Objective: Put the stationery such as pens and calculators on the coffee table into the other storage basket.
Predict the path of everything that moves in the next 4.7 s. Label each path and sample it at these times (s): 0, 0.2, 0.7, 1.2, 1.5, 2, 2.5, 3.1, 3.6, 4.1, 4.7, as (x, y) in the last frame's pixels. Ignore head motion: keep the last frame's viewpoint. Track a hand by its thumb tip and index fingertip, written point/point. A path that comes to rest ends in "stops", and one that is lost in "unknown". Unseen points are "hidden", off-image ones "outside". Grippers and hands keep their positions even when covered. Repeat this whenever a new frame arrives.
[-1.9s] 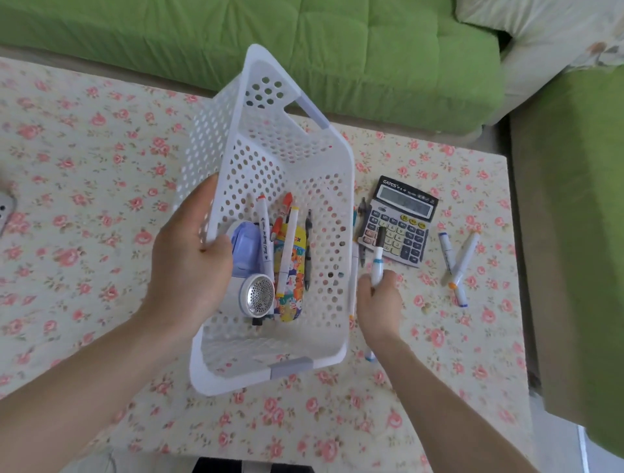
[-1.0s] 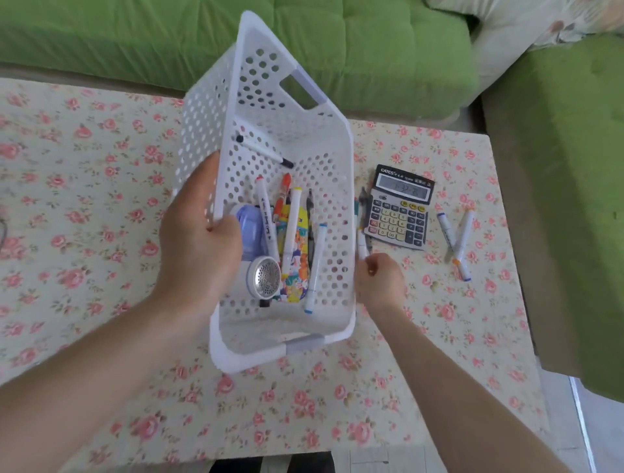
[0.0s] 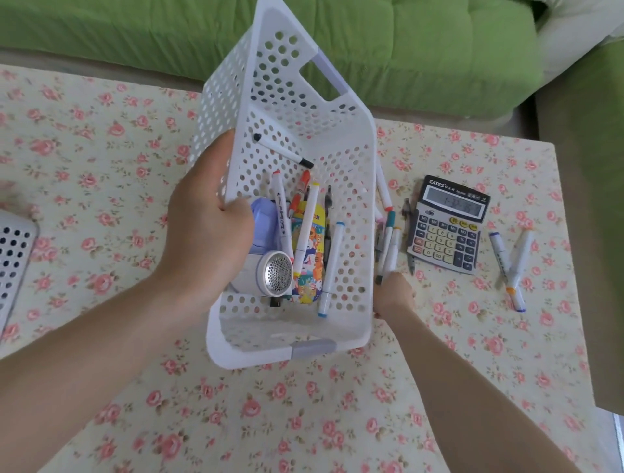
white perforated stationery basket: (291, 195) (288, 195) (286, 198) (275, 158) (276, 133) (272, 127) (265, 128) (297, 163) (343, 194) (350, 197) (348, 196)
pair of light-blue and black capped markers: (331, 268) (329, 269) (325, 293) (314, 251) (317, 220) (315, 199) (309, 200) (341, 260) (381, 274) (390, 262) (390, 262)
orange-tipped marker and gray pen bunch: (393, 254) (388, 253) (343, 226) (316, 199) (317, 169) (313, 156) (308, 156) (348, 194) (382, 226) (389, 226) (389, 224)
bunch of teal, red and pink capped markers: (386, 229) (386, 229) (386, 229) (386, 229) (387, 217) (364, 176) (378, 166) (338, 149) (354, 221) stops
slim gray pen: (409, 239) (409, 239) (409, 239) (409, 239) (409, 239) (409, 239) (409, 239) (409, 239) (411, 250) (413, 261) (411, 236)
left hand: (236, 196)/(242, 124) (237, 197)/(240, 122) (235, 204)/(240, 132) (221, 164)/(238, 73) (223, 140)/(238, 53) (232, 128)/(237, 39) (231, 127)/(232, 39) (239, 160)/(253, 78) (291, 192)/(309, 119) (300, 196)/(321, 120) (292, 189)/(311, 116)
right hand: (376, 285)/(378, 286) (376, 280)/(373, 287) (322, 243)/(335, 262) (385, 235)/(387, 246) (372, 227)/(382, 230) (363, 186)/(367, 186) (367, 181)/(378, 185) (321, 163)/(320, 171) (389, 196)/(379, 196) (413, 262)/(418, 268) (408, 261)/(399, 261)

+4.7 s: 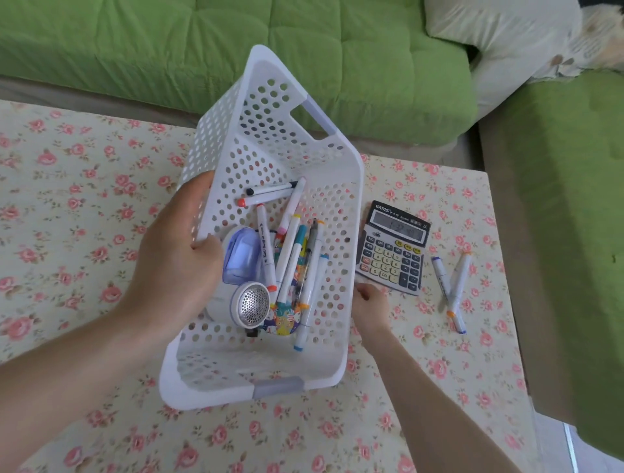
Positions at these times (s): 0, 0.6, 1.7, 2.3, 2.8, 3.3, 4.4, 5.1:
white perforated stationery basket: (268, 239) (274, 237) (274, 238) (270, 232) (270, 236) (259, 237) (252, 253) (415, 302)
desktop calculator: (393, 248) (393, 248) (389, 253) (390, 255) (391, 263) (386, 218) (261, 189) (422, 244)
pair of light-blue and black capped markers: (310, 304) (313, 314) (317, 303) (310, 296) (312, 308) (302, 312) (294, 325) (451, 380)
orange-tipped marker and gray pen bunch: (311, 265) (317, 265) (320, 261) (313, 253) (314, 266) (303, 272) (296, 288) (451, 350)
bunch of teal, red and pink capped markers: (293, 259) (299, 262) (303, 255) (297, 250) (296, 260) (281, 262) (273, 269) (433, 329)
slim gray pen: (358, 263) (292, 252) (308, 242) (303, 239) (304, 246) (291, 246) (286, 251) (429, 302)
pair of blue and orange capped markers: (453, 289) (453, 289) (453, 289) (453, 289) (453, 289) (453, 289) (453, 289) (467, 311)
left hand: (209, 233)/(226, 162) (234, 236)/(244, 168) (246, 235)/(256, 167) (241, 235)/(253, 166) (239, 238)/(254, 165) (191, 231)/(197, 163) (191, 242)/(203, 167) (359, 289)/(390, 232)
right hand: (353, 289)/(345, 289) (331, 266)/(327, 255) (387, 219)/(397, 199) (376, 219)/(380, 206) (393, 220)/(396, 207) (435, 175)/(441, 165) (339, 198)/(333, 186) (483, 323)/(481, 329)

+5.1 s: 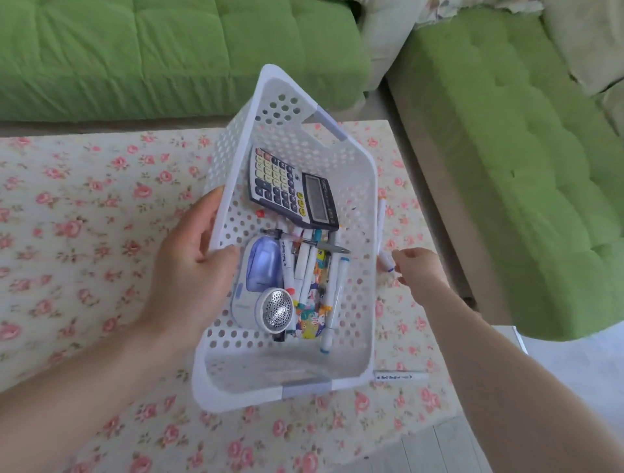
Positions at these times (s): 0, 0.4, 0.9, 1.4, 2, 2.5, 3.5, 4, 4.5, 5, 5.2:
white perforated stationery basket: (291, 244) (294, 240) (297, 238) (298, 238) (290, 281) (273, 354) (265, 332) (256, 316) (274, 358) (314, 419) hidden
desktop calculator: (293, 189) (300, 185) (303, 186) (296, 186) (290, 234) (288, 301) (280, 283) (272, 266) (270, 293) (274, 259) hidden
pair of light-blue and black capped markers: (335, 304) (339, 290) (344, 293) (337, 334) (341, 356) (326, 431) (320, 413) (316, 392) (365, 409) outside hidden
orange-tipped marker and gray pen bunch: (331, 278) (335, 268) (339, 270) hidden hidden hidden hidden hidden (348, 364) (505, 395) hidden
bunch of teal, red and pink capped markers: (310, 263) (316, 253) (320, 253) (316, 278) (309, 315) (300, 383) (291, 368) (289, 337) (309, 383) outside hidden
slim gray pen: (314, 243) (317, 234) (320, 235) (338, 243) (285, 271) (284, 336) (277, 321) (280, 304) (283, 328) (274, 361) hidden
pair of blue and orange capped markers: (384, 249) (381, 224) (398, 209) (304, 216) (338, 290) (335, 360) (325, 337) (320, 315) (326, 319) (399, 318) hidden
white marker with tan-yellow tip: (398, 375) (398, 375) (398, 375) (398, 375) (398, 375) (376, 366) (291, 385) (284, 368) (323, 389) (402, 431) outside
left hand: (234, 246)/(245, 182) (240, 247)/(249, 182) (243, 246)/(248, 181) (236, 243)/(241, 177) (223, 278)/(254, 213) (214, 351)/(243, 306) (196, 341)/(216, 269) (182, 339)/(203, 271) (165, 365)/(163, 299) outside unknown
right hand: (398, 255)/(396, 261) (376, 240)/(379, 250) (391, 228)/(384, 236) (292, 237)/(286, 260) (402, 287)/(391, 287) (381, 373)/(382, 359) (365, 328)/(378, 314) (335, 338)/(330, 333) (372, 333)/(363, 342) (536, 343)/(501, 337) unknown

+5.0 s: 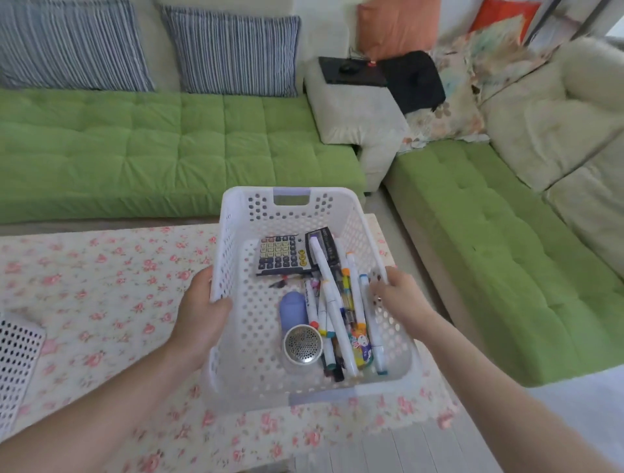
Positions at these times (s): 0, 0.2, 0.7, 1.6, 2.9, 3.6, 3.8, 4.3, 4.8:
white perforated stationery basket: (304, 297) (303, 279) (228, 253) hidden hidden outside outside (54, 407) (52, 406)
desktop calculator: (295, 254) (290, 230) (183, 167) hidden hidden outside outside (37, 362) (38, 361)
pair of light-blue and black capped markers: (372, 324) (390, 308) (387, 262) hidden hidden outside (40, 466) (99, 434) (93, 433)
orange-tipped marker and gray pen bunch: (356, 293) (367, 269) (346, 219) hidden hidden outside (34, 420) (96, 396) (93, 396)
bunch of teal, red and pink capped markers: (325, 317) (326, 299) (274, 275) hidden hidden outside (6, 418) (74, 395) (72, 396)
slim gray pen: (294, 280) (290, 260) hidden hidden hidden outside outside (63, 398) (62, 397)
pair of blue and orange capped markers: (325, 268) (326, 243) (265, 178) hidden hidden outside outside (30, 388) (30, 387)
white marker with tan-yellow tip: (340, 330) (352, 323) (310, 331) hidden hidden outside outside (18, 463) (17, 457)
left hand: (227, 297)/(231, 265) (195, 282)/(208, 237) outside unknown
right hand: (375, 286)/(370, 289) (391, 267)/(382, 266) (397, 193)/(377, 199) unknown

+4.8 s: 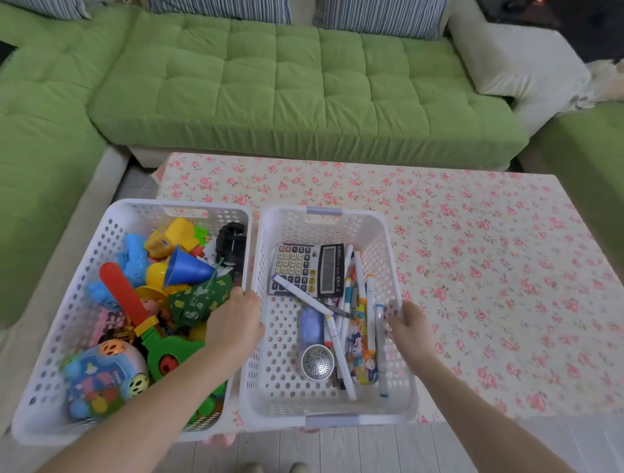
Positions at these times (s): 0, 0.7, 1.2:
right hand: (394, 312)/(397, 322) (393, 321)/(396, 321) (395, 319)/(400, 299)

